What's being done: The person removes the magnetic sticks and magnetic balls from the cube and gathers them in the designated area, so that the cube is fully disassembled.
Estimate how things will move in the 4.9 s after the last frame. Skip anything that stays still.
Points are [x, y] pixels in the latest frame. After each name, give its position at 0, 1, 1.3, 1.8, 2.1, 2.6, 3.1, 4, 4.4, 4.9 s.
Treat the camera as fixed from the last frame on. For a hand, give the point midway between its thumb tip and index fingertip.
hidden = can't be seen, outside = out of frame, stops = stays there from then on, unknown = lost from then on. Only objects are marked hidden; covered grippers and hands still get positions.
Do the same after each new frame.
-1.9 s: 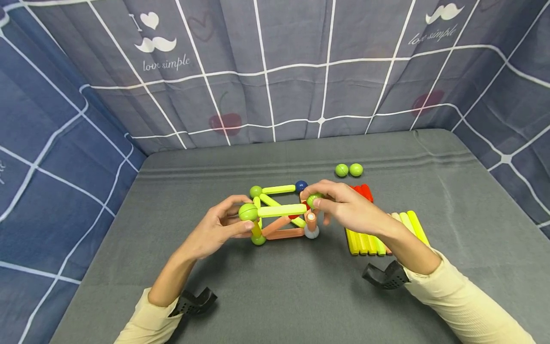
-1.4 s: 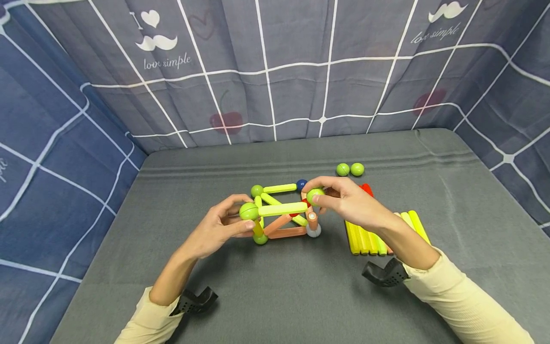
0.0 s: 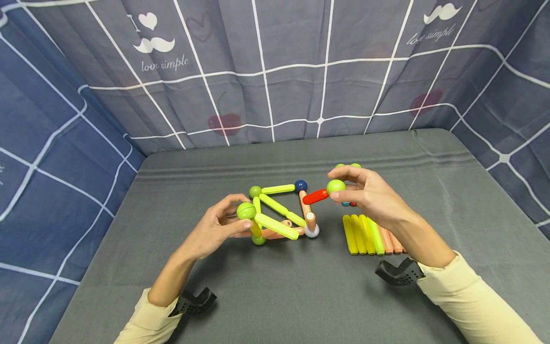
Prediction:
green magnetic ball: [336, 188] [392, 184] [388, 192] [383, 193] [383, 194] [384, 190] [383, 182] [368, 170] stops
short red magnetic stick: [315, 197] [377, 186] [375, 187] [372, 188] [372, 189] stops
right hand: [329, 187] [385, 183] [380, 192] [375, 194] [374, 195] [375, 191] [376, 181] [367, 167] [369, 164] [351, 184]

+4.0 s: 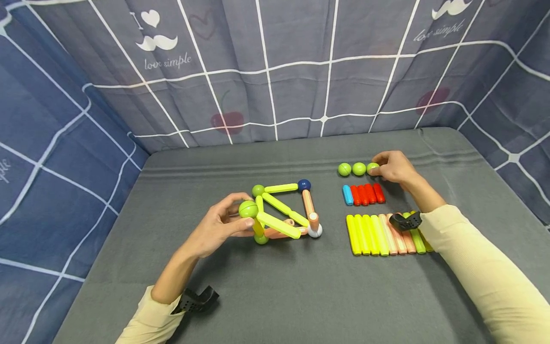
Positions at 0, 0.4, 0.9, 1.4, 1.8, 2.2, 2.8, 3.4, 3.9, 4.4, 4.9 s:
long peach magnetic stick: [315, 222] [315, 222] [315, 222] [313, 220] [312, 213] [316, 212] [341, 219] [379, 219] [426, 222] [431, 224] [431, 229]
right hand: [372, 166] [373, 164] [355, 184] [309, 231] [309, 224] [312, 227] [335, 219] [373, 215] [424, 215] [431, 219] [433, 222]

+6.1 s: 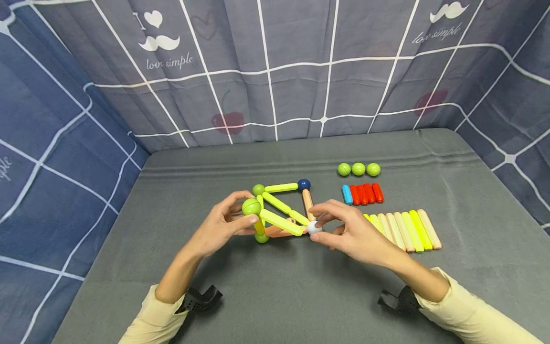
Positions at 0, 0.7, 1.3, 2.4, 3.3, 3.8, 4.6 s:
long light green magnetic stick: [281, 223] [284, 215] [286, 212] [329, 211] [364, 223] [392, 227] [437, 224]
right hand: [309, 228] [293, 222] [288, 218] [325, 210] [360, 219] [385, 221] [432, 214]

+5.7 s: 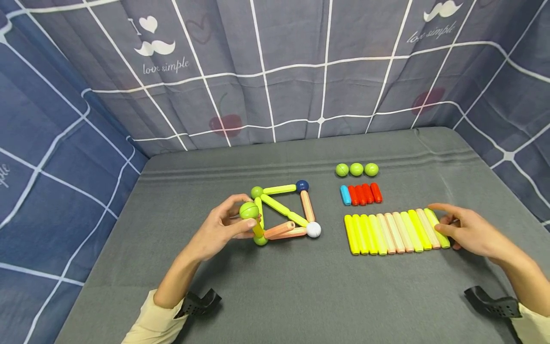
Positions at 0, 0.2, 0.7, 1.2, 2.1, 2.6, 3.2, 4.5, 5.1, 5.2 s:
long peach magnetic stick: [279, 229] [279, 229] [279, 229] [279, 229] [282, 230] [303, 222] [344, 219] [454, 224] [446, 226] [446, 227]
right hand: [432, 218] [433, 218] [428, 209] [342, 221] [292, 230] [311, 219] [354, 214] [452, 206] [446, 211] [446, 212]

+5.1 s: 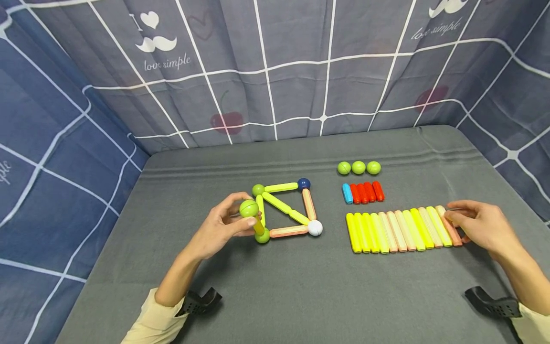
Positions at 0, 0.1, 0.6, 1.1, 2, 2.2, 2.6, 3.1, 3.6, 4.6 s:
green magnetic ball: [248, 208] [249, 209] [250, 210] [254, 210] [254, 207] [254, 208] [260, 206] [297, 197] [372, 167] [388, 168]
left hand: [252, 213] [252, 213] [253, 213] [260, 225] [265, 232] stops
right hand: [449, 210] [449, 211] [440, 205] [348, 206] [252, 211] [248, 211] [252, 206] [292, 197] [369, 165] [387, 165]

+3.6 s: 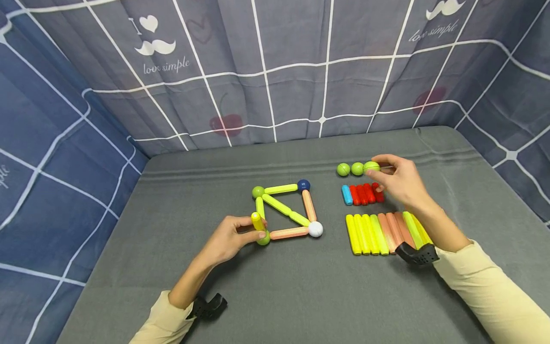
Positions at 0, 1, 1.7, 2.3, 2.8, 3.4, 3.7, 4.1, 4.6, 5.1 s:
green magnetic ball: [371, 168] [387, 169] stops
long yellow magnetic stick: [259, 224] [259, 223] [259, 223] [259, 223] [262, 225] [278, 225] [283, 225] [285, 225] [316, 214] [357, 218]
right hand: [368, 166] [386, 166] [361, 178] [265, 217] [258, 227] [285, 224] [293, 225] [294, 221] [322, 209] [361, 202]

